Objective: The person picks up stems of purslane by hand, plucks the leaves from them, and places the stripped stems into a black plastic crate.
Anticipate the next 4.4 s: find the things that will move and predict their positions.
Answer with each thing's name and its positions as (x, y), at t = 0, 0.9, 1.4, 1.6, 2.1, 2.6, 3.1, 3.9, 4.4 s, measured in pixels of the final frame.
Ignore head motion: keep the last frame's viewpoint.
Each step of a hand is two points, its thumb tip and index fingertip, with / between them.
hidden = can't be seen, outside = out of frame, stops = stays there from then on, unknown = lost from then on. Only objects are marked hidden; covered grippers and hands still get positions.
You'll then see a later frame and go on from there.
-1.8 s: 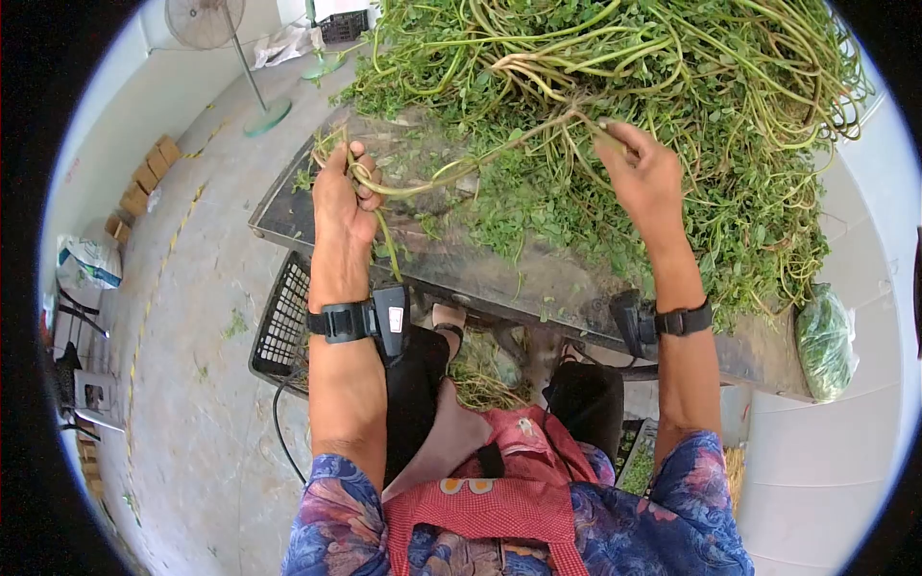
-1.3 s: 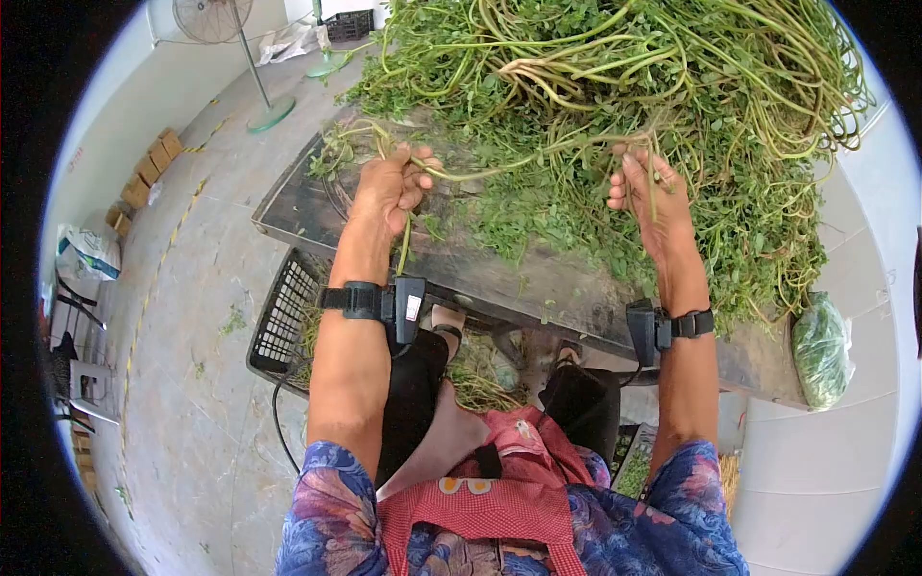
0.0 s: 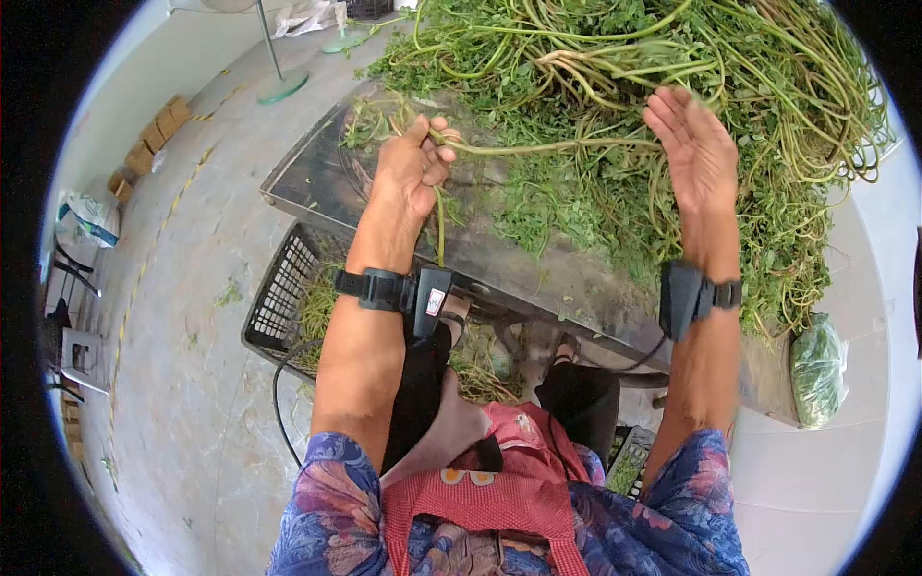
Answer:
bunch of stripped purslane stems: (428, 161) (431, 158) (436, 161) (437, 162) (442, 163) (443, 168) (445, 170) (452, 174) (467, 173)
branched purslane stem with root: (627, 143) (643, 121) (643, 116) (644, 115) (645, 115) (645, 115) (649, 114) (649, 132) (666, 141)
left hand: (420, 118)/(440, 124) (425, 117)/(448, 124) (427, 117)/(453, 126) (431, 117)/(455, 126) (438, 119)/(459, 127) (439, 123)/(460, 130) (441, 126)/(462, 131) (460, 123)/(482, 135) (468, 121)/(494, 133)
right hand: (681, 99)/(670, 88) (597, 212)/(584, 186) (550, 263)/(540, 246) (571, 250)/(569, 228) (546, 265)/(538, 248) (613, 277)/(608, 252) (551, 310)/(547, 277) (568, 205)/(556, 182) (580, 191)/(569, 175)

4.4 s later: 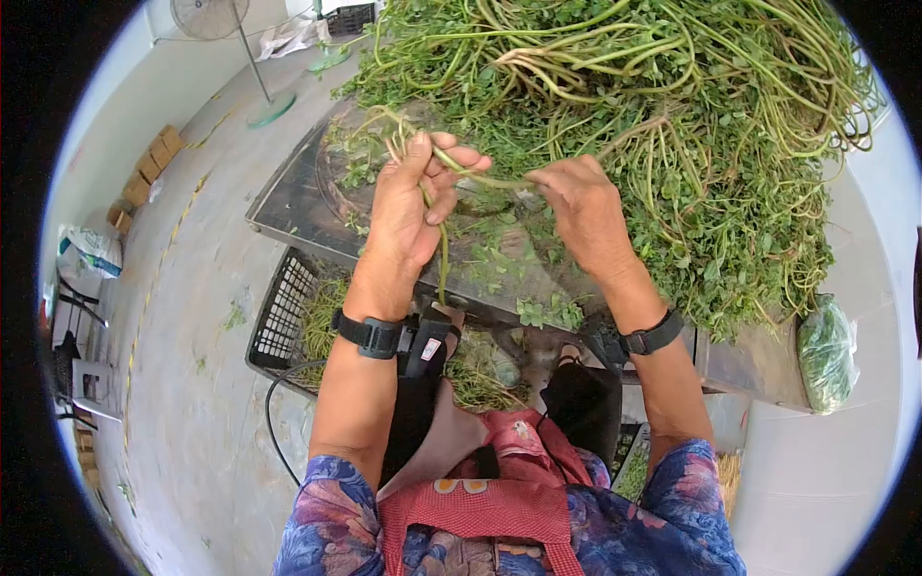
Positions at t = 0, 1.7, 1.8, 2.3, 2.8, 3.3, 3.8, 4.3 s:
bunch of stripped purslane stems: (426, 187) (470, 215) (479, 212) (511, 230) (513, 233) (495, 235) (513, 225) (530, 243)
branched purslane stem with root: (641, 130) (628, 106) stops
left hand: (421, 135)/(450, 143) (489, 166)/(509, 173) (493, 172)/(511, 179) (526, 190)/(548, 196) (526, 188)/(544, 205) (515, 186)/(527, 205) (527, 199)/(540, 223) (560, 219)/(568, 246)
right hand: (549, 192)/(535, 177) (470, 270)/(455, 243) (515, 268)/(505, 238) (551, 273)/(548, 236) (529, 265)/(517, 240) (510, 315)/(514, 314) (590, 272)/(586, 252) (579, 220)/(574, 227)

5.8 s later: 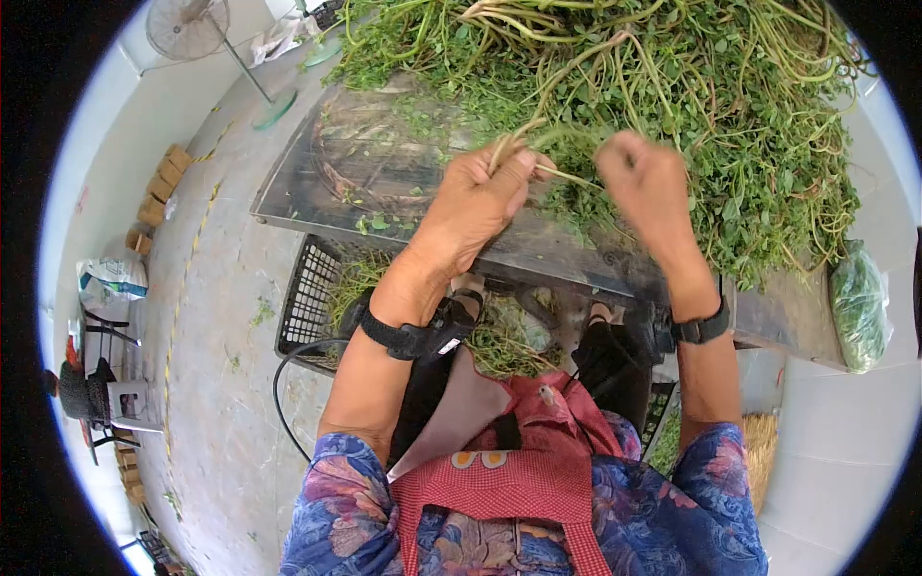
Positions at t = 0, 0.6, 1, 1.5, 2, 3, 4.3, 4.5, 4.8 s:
bunch of stripped purslane stems: (496, 187) (480, 183) (486, 189) (478, 184) (473, 181) (476, 181) (441, 175) (446, 172) (459, 185)
branched purslane stem with root: (614, 40) (614, 40) (614, 40) (614, 40) (614, 40) (614, 40) (606, 44) (575, 93) (543, 155)
left hand: (530, 151)/(546, 171) (518, 148)/(539, 175) (523, 152)/(542, 180) (504, 142)/(534, 170) (498, 138)/(529, 164) (504, 138)/(531, 164) (440, 112)/(433, 166) (450, 114)/(461, 162) (474, 125)/(510, 162)
right hand: (613, 155)/(605, 160) (625, 134)/(605, 150) (633, 132)/(624, 146) (614, 148)/(587, 137) (592, 181)/(575, 182) (582, 155)/(594, 147) (631, 69)/(634, 76) (604, 123)/(606, 122) (577, 188)/(577, 168)

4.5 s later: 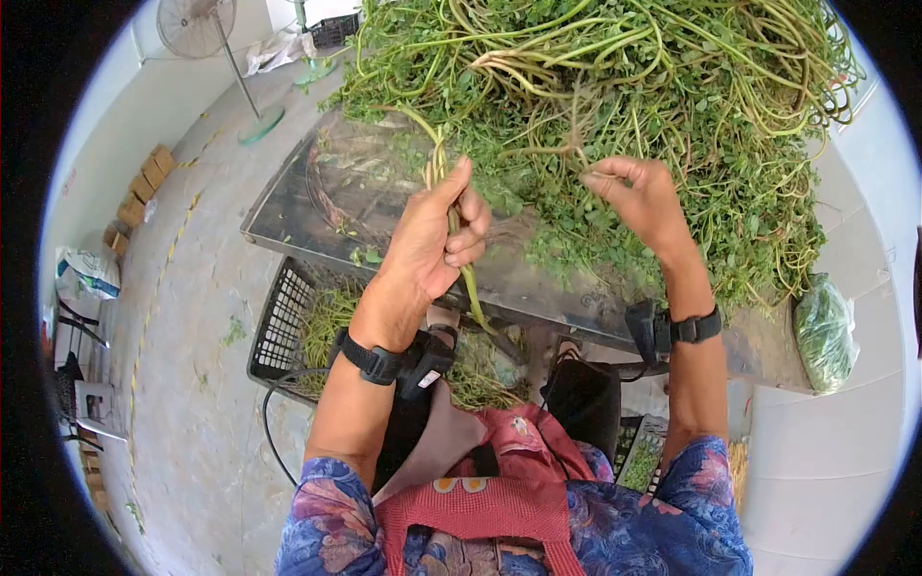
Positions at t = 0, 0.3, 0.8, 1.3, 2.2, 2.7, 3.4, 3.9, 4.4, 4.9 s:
bunch of stripped purslane stems: (451, 216) (459, 228) (466, 225) (469, 207) (490, 223) (463, 214) (475, 219) (469, 211) (456, 209) (465, 203)
branched purslane stem with root: (568, 148) (536, 206) (500, 217) (507, 218) (529, 233) (526, 205) (554, 222) (541, 239) (543, 242) (558, 216)
left hand: (459, 161)/(467, 208) (477, 173)/(506, 209) (500, 193)/(509, 195) (501, 188)/(510, 197) (526, 203)/(533, 221) (500, 182)/(496, 193) (523, 195)/(514, 208) (513, 190)/(522, 187) (495, 172)/(502, 181) (515, 175)/(521, 179)
right hand: (592, 178)/(592, 176) (564, 236)/(565, 219) (529, 262)/(530, 254) (548, 160)/(536, 145) (574, 137)/(562, 133) (621, 177)/(608, 195) (630, 217)/(635, 194) (544, 253)/(545, 232) (544, 257)/(545, 240) (565, 206)/(561, 215)

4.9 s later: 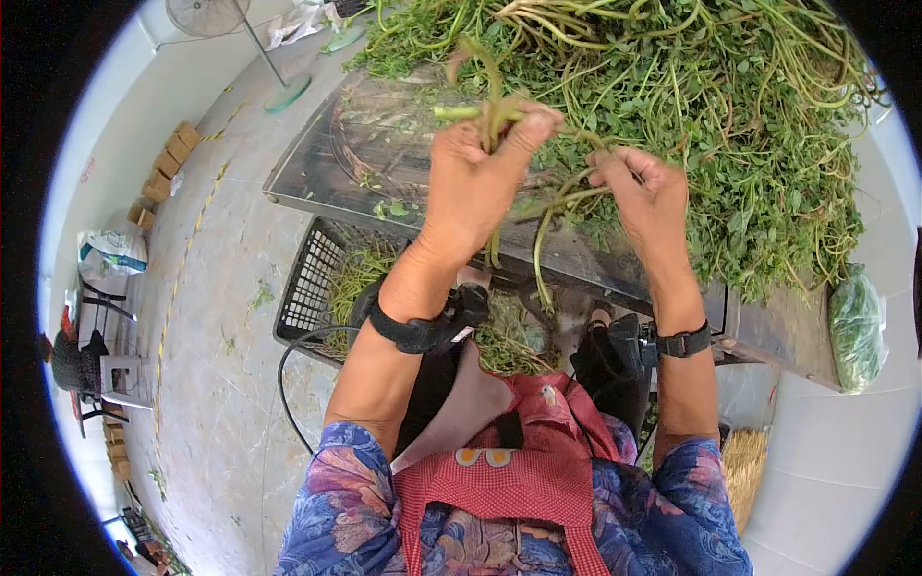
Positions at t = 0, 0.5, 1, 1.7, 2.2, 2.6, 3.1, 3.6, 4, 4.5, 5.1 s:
bunch of stripped purslane stems: (491, 147) (483, 158) (505, 168) (520, 158) (520, 170) (522, 168) (523, 170) (459, 152) (416, 150) (409, 149) (457, 161)
branched purslane stem with root: (594, 166) (637, 127) (594, 155) (577, 181) (562, 172) (551, 165) (536, 157) (536, 157) (536, 157) (524, 166) (487, 180)
left hand: (545, 116)/(553, 124) (523, 124)/(534, 145) (559, 145)/(563, 128) (562, 144)/(560, 143) (570, 160)/(568, 171) (568, 153)/(569, 169) (574, 167)/(566, 170) (497, 114)/(482, 146) (441, 93)/(418, 138) (438, 97)/(450, 132) (499, 124)/(507, 136)
right hand: (601, 158)/(597, 167) (658, 136)/(650, 116) (612, 157)/(605, 139) (579, 158)/(579, 148) (631, 99)/(608, 70) (615, 119)/(602, 126) (632, 110)/(607, 122) (680, 117)/(667, 121) (588, 139)/(577, 149) (521, 161)/(525, 171) (526, 189)/(527, 172)

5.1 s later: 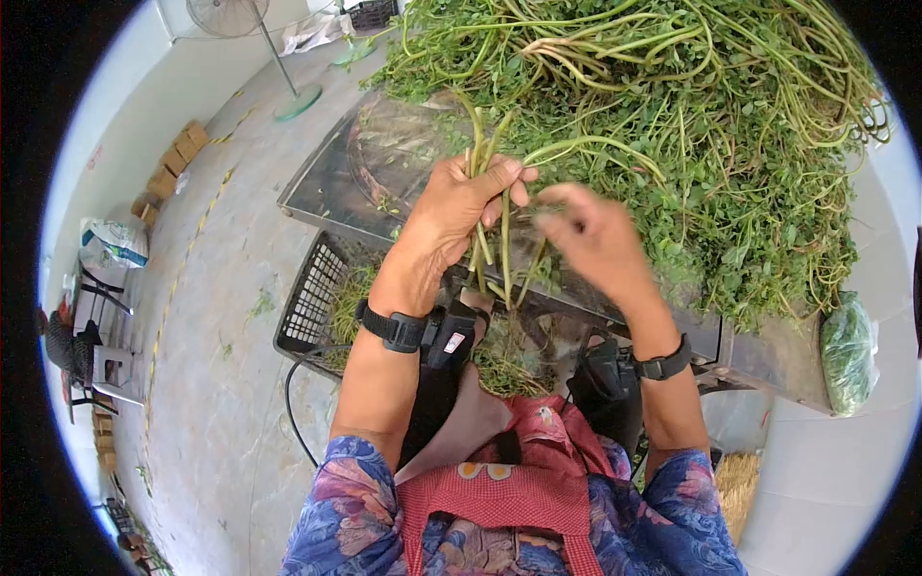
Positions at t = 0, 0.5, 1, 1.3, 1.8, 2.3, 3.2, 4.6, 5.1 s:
bunch of stripped purslane stems: (480, 196) (492, 192) (494, 195) (493, 196) (518, 206) (527, 210) (536, 216) (540, 233) (553, 225)
branched purslane stem with root: (507, 216) (518, 215) (524, 222) (523, 226) (542, 237) (549, 239) (567, 252) hidden hidden
left hand: (521, 164)/(527, 174) (530, 159)/(536, 169) (534, 161)/(542, 171) (535, 163)/(542, 171) (562, 182)/(566, 196) (571, 193)/(573, 209) (581, 197)/(581, 204) (567, 204)/(581, 229) (584, 204)/(587, 234)
right hand: (543, 226)/(543, 210) (541, 259)/(540, 245) (602, 232)/(596, 234) (552, 289)/(547, 275) (589, 205)/(595, 190) (592, 213)/(597, 198) (576, 261)/(570, 255) (610, 215)/(617, 168) (607, 213)/(606, 207)

